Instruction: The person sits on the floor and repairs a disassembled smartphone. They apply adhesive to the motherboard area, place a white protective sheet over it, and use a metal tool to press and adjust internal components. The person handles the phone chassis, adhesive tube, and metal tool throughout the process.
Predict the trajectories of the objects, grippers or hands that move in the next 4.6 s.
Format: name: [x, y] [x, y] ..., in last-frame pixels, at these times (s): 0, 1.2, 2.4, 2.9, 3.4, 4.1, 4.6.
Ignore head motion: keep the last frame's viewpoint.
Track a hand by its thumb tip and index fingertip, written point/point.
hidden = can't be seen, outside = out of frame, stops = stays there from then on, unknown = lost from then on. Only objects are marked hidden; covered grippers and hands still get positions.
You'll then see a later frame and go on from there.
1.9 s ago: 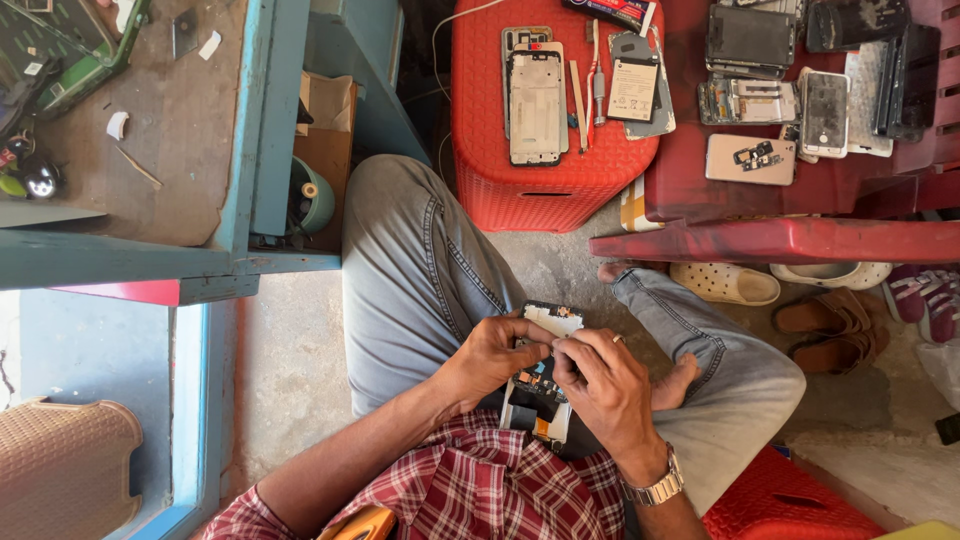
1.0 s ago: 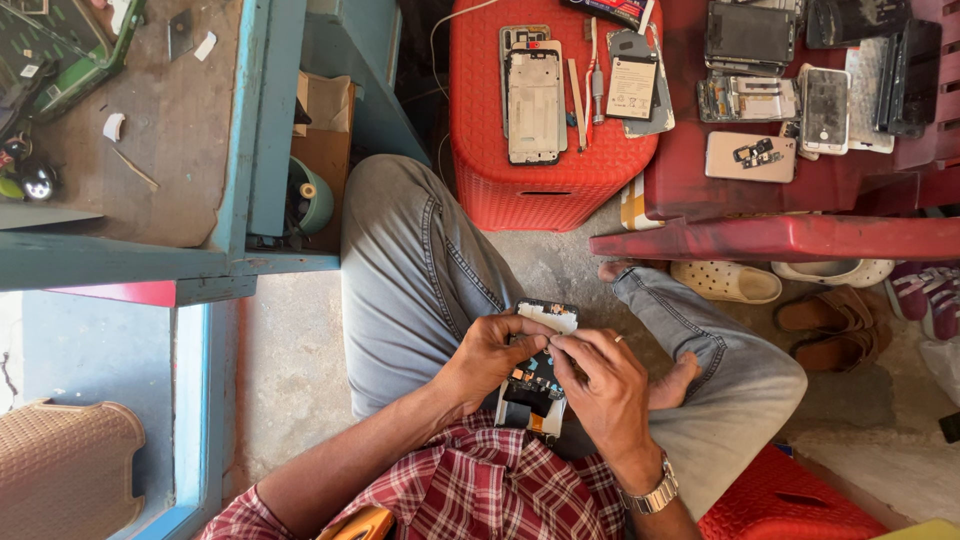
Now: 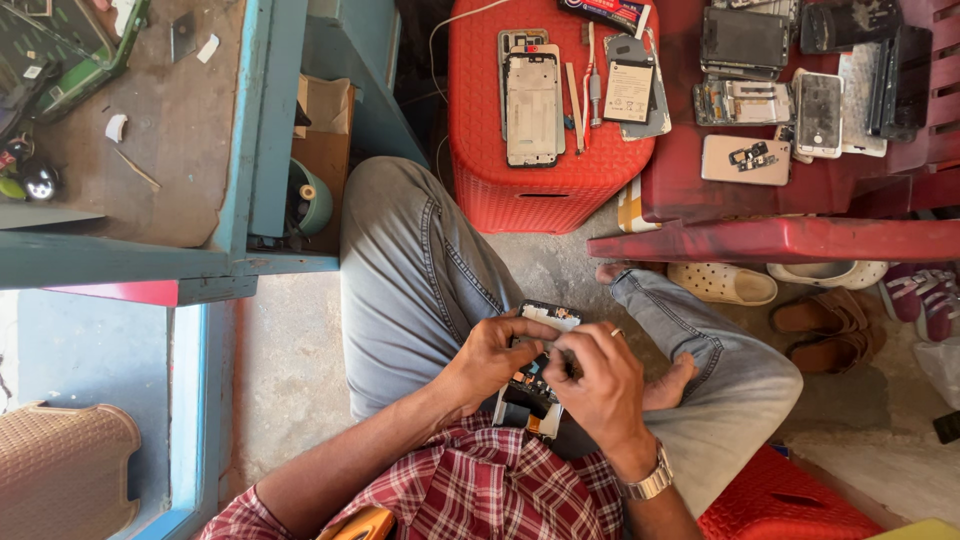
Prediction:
left hand: [539, 348]/[554, 343] [549, 355]/[556, 347] [546, 362]/[538, 350] stops
right hand: [558, 352]/[563, 344] [567, 342]/[574, 336] [557, 319]/[557, 309] [558, 321]/[556, 308] [556, 326]/[554, 311] [557, 323]/[566, 303] [556, 324]/[565, 306]

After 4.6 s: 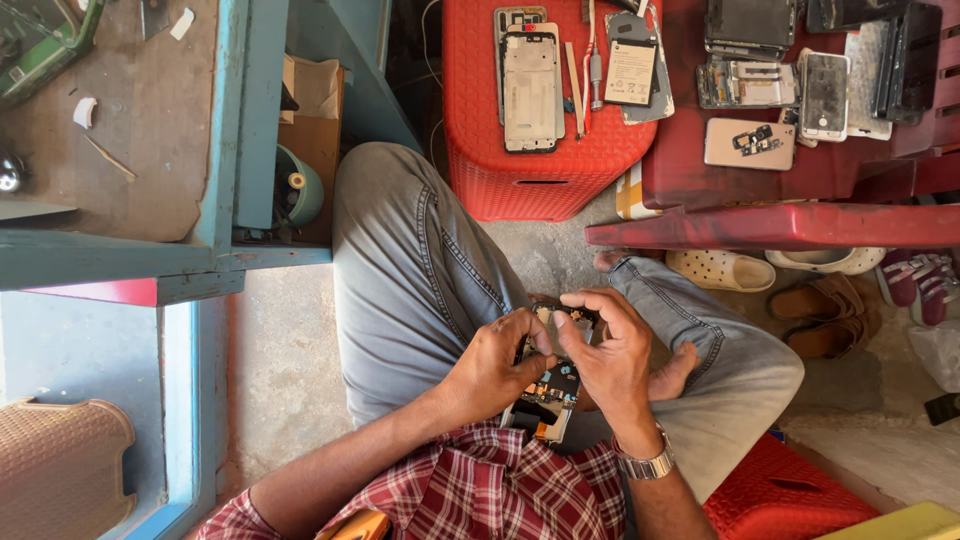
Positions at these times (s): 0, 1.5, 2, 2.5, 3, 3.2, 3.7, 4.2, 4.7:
flat metal tweezers: [574, 89] [574, 89] [574, 89] [570, 90] [605, 121] [660, 161] [606, 369] [600, 380] [577, 389]
left hand: [551, 362]/[540, 350] [552, 324]/[555, 291] [542, 317]/[550, 287] [536, 315]/[545, 287] [532, 308]/[542, 291] [532, 312]/[544, 296] [537, 317]/[548, 301] [534, 319]/[543, 300] [533, 324]/[541, 328]
right hand: [557, 316]/[567, 297] [565, 317]/[572, 293] [576, 114]/[579, 106] [565, 111]/[583, 120] [603, 94]/[605, 103] [652, 171]/[645, 152] [574, 357]/[588, 344] [574, 367]/[583, 356] [561, 377]/[559, 361]

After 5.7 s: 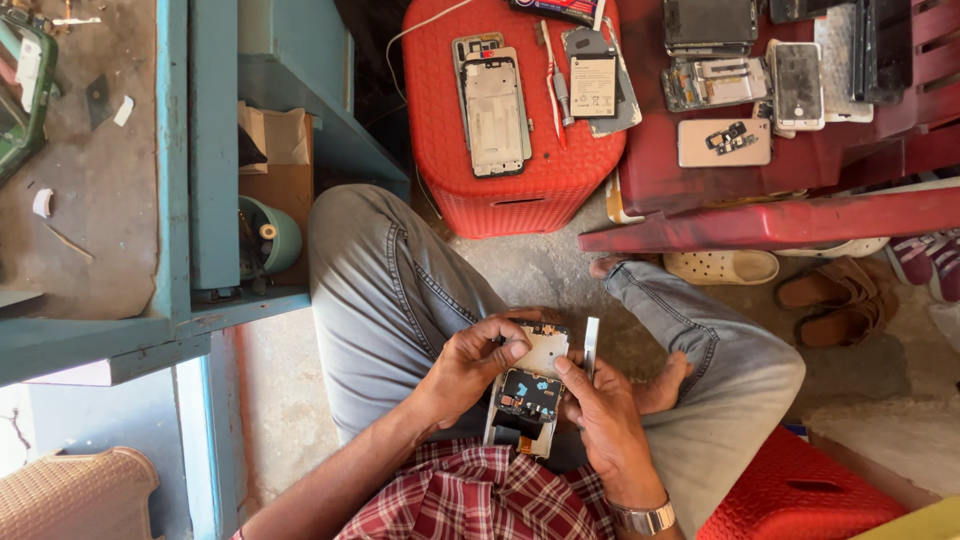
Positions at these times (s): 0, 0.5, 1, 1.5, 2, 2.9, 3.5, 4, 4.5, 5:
opened smartphone chassis with motherboard: [528, 388] [531, 388] [539, 390] [545, 399] [544, 411] [539, 410] stops
flat metal tweezers: [590, 360] [597, 360] [606, 364] [619, 375] [637, 396] [587, 410] [586, 410] stops
left hand: [523, 346]/[529, 349] [532, 190]/[525, 186] [538, 116]/[541, 117] [537, 352]/[558, 324] [532, 345]/[550, 336] [529, 347]/[545, 335] stops
right hand: [563, 364]/[560, 368] [570, 365]/[564, 370] [577, 367]/[572, 370] [592, 375]/[585, 377] [617, 388]/[609, 365] [557, 393]/[573, 377] [561, 392]/[575, 374] stops

